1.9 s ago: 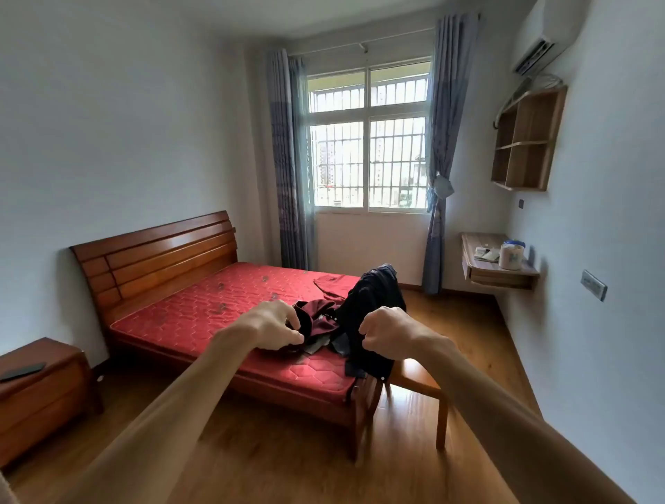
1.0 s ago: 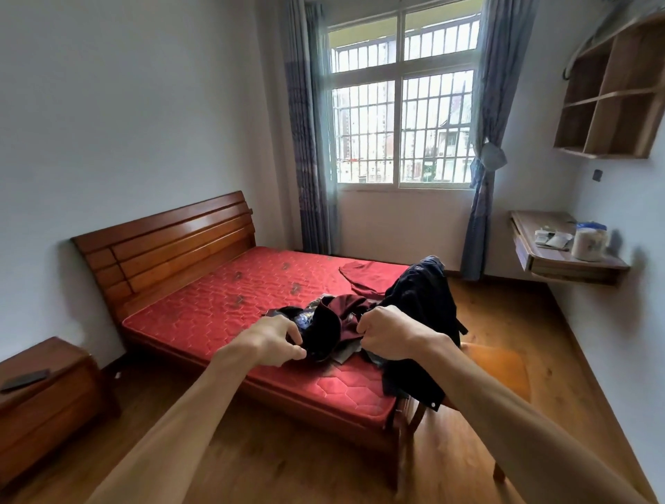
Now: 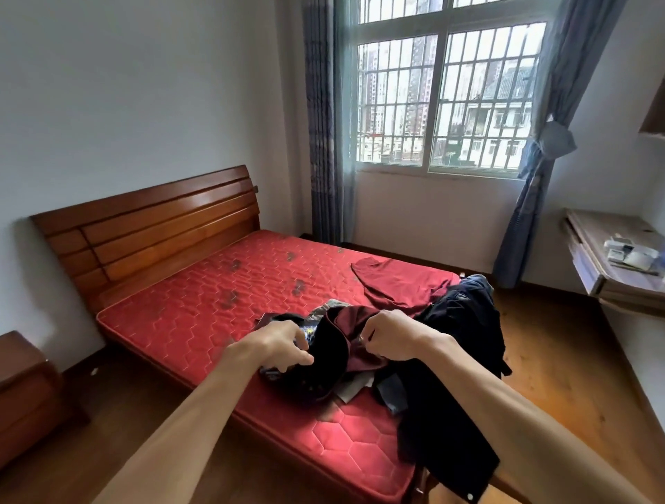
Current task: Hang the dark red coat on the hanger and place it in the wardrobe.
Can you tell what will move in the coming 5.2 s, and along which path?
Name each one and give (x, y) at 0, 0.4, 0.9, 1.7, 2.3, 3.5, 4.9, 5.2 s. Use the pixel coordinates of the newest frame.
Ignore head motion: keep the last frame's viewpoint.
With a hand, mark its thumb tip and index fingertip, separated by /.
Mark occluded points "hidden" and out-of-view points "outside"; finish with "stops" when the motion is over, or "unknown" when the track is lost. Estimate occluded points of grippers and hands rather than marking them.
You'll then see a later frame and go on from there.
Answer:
dark red coat: (330, 349) (330, 349) (330, 349) (330, 349) (331, 347) (364, 267) (335, 186) (322, 195)
left hand: (314, 359)/(306, 350) (283, 305)/(281, 303) (290, 289)/(289, 290) (303, 310)/(308, 314) (282, 361)/(296, 361) (348, 225)/(358, 216) (286, 102)/(292, 91) (275, 123)/(277, 127)
right hand: (374, 343)/(375, 348) (338, 297)/(338, 296) (333, 280)/(334, 284) (328, 313)/(326, 318) (290, 357)/(308, 367) (363, 204)/(356, 199) (396, 166)/(396, 161) (374, 164)/(379, 169)

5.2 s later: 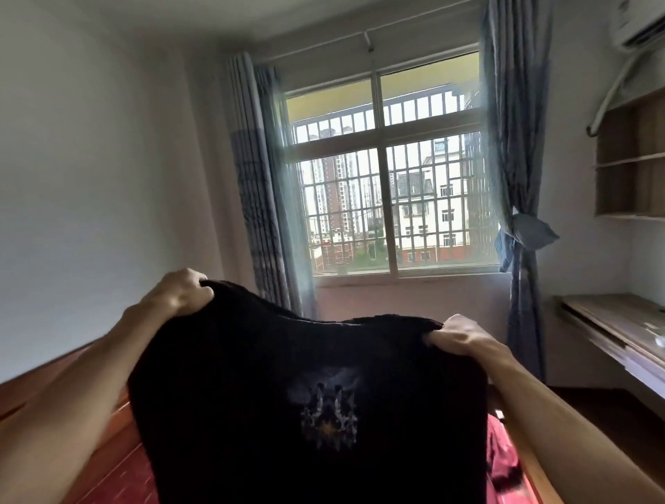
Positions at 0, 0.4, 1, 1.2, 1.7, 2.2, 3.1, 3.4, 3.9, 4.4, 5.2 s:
dark red coat: (317, 410) outside outside outside hidden hidden hidden hidden hidden hidden hidden
left hand: (203, 296)/(208, 301) (173, 370)/(153, 377) outside outside unknown
right hand: (432, 349)/(443, 357) (354, 380)/(368, 394) outside unknown

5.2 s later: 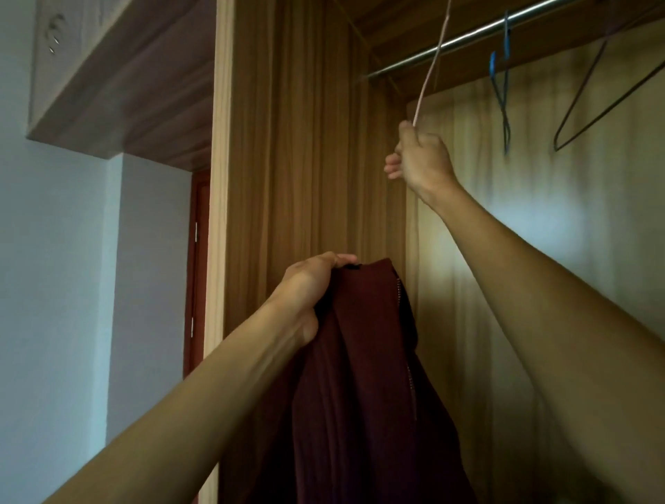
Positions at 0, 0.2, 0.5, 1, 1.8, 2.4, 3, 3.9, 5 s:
dark red coat: (359, 395) (374, 441) outside outside hidden hidden hidden hidden hidden
pink wire hanger: (429, 78) (413, 138) (439, 272) (580, 412) hidden hidden hidden hidden hidden
left hand: (341, 264)/(362, 262) (357, 291)/(379, 285) (407, 349)/(422, 346) (518, 438)/(543, 492) outside outside unknown
right hand: (406, 122)/(391, 145) (439, 174)/(417, 205) (552, 357)/(561, 452) outside unknown

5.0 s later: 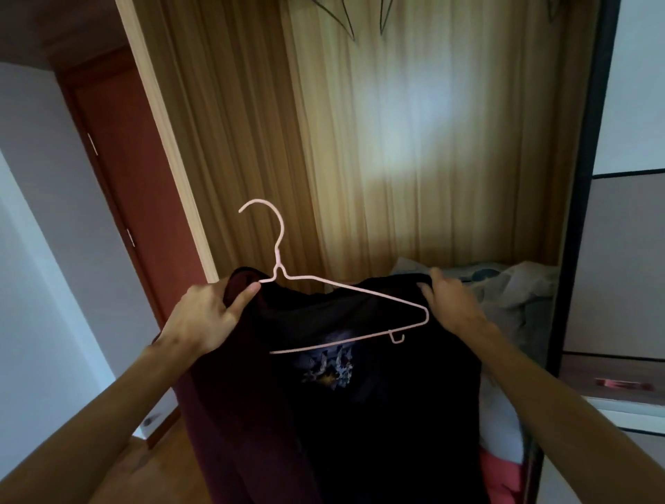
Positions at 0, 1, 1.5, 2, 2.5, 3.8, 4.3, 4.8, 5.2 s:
dark red coat: (332, 395) (364, 357) (357, 307) (359, 255) (335, 205) (307, 112) (295, 131) (302, 156) (309, 168)
pink wire hanger: (296, 307) (343, 255) (326, 212) (330, 159) (265, 101) (254, 6) (249, 29) (218, 33) (218, 33)
left hand: (256, 285)/(234, 309) (351, 229)/(347, 254) (348, 190)/(299, 181) (315, 158)/(290, 147) (285, 100)/(265, 98) (264, 13)/outside (259, 42)/(253, 28) (258, 85)/(250, 51) (281, 120)/(278, 84)
right hand: (420, 281)/(431, 281) (345, 252)/(342, 252) (423, 241)/(423, 231) (415, 157)/(428, 147) (304, 83)/(323, 91) outside (247, 25)/(246, 25) (269, 65)/(276, 51) (283, 107)/(277, 101)

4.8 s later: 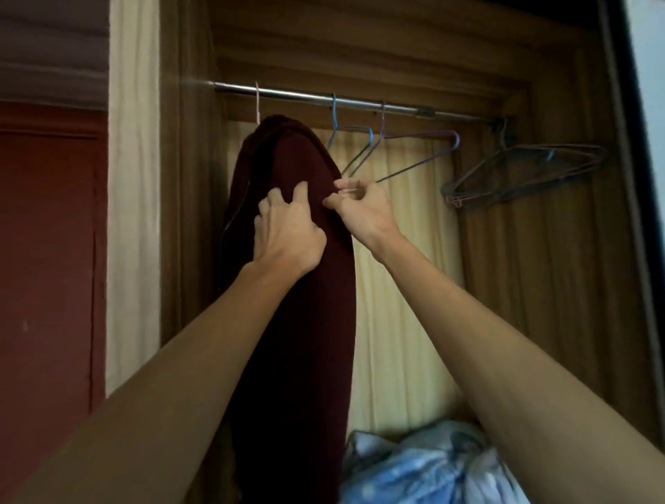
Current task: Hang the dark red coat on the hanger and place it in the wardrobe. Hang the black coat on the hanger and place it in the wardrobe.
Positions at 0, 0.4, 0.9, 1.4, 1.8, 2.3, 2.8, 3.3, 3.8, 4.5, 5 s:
dark red coat: (296, 317) (315, 336) (315, 336) hidden hidden hidden hidden hidden hidden hidden hidden
left hand: (303, 219)/(294, 176) (372, 274)/(362, 225) (662, 425)/outside unknown
right hand: (326, 200)/(334, 187) (387, 258)/(371, 248) outside unknown

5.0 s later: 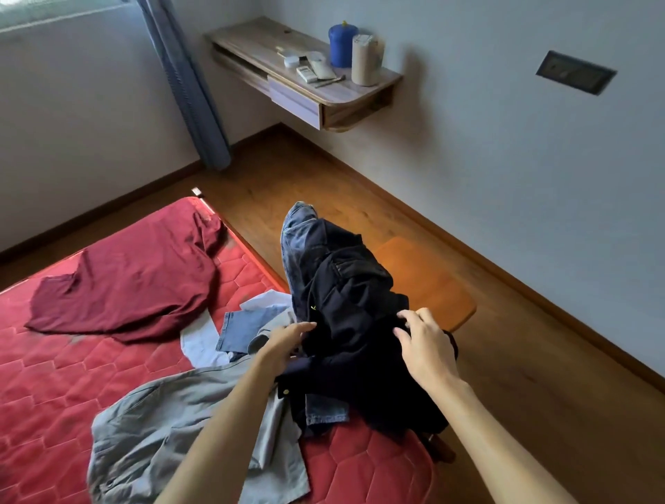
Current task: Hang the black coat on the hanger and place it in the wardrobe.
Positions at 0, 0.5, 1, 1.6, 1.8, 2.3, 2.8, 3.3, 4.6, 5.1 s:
black coat: (359, 327) (312, 367) outside hidden hidden hidden hidden hidden hidden hidden
left hand: (321, 326)/(311, 332) (280, 287)/(276, 285) outside unknown
right hand: (397, 327)/(402, 314) (332, 346)/(349, 299) (208, 347)/(184, 205) unknown

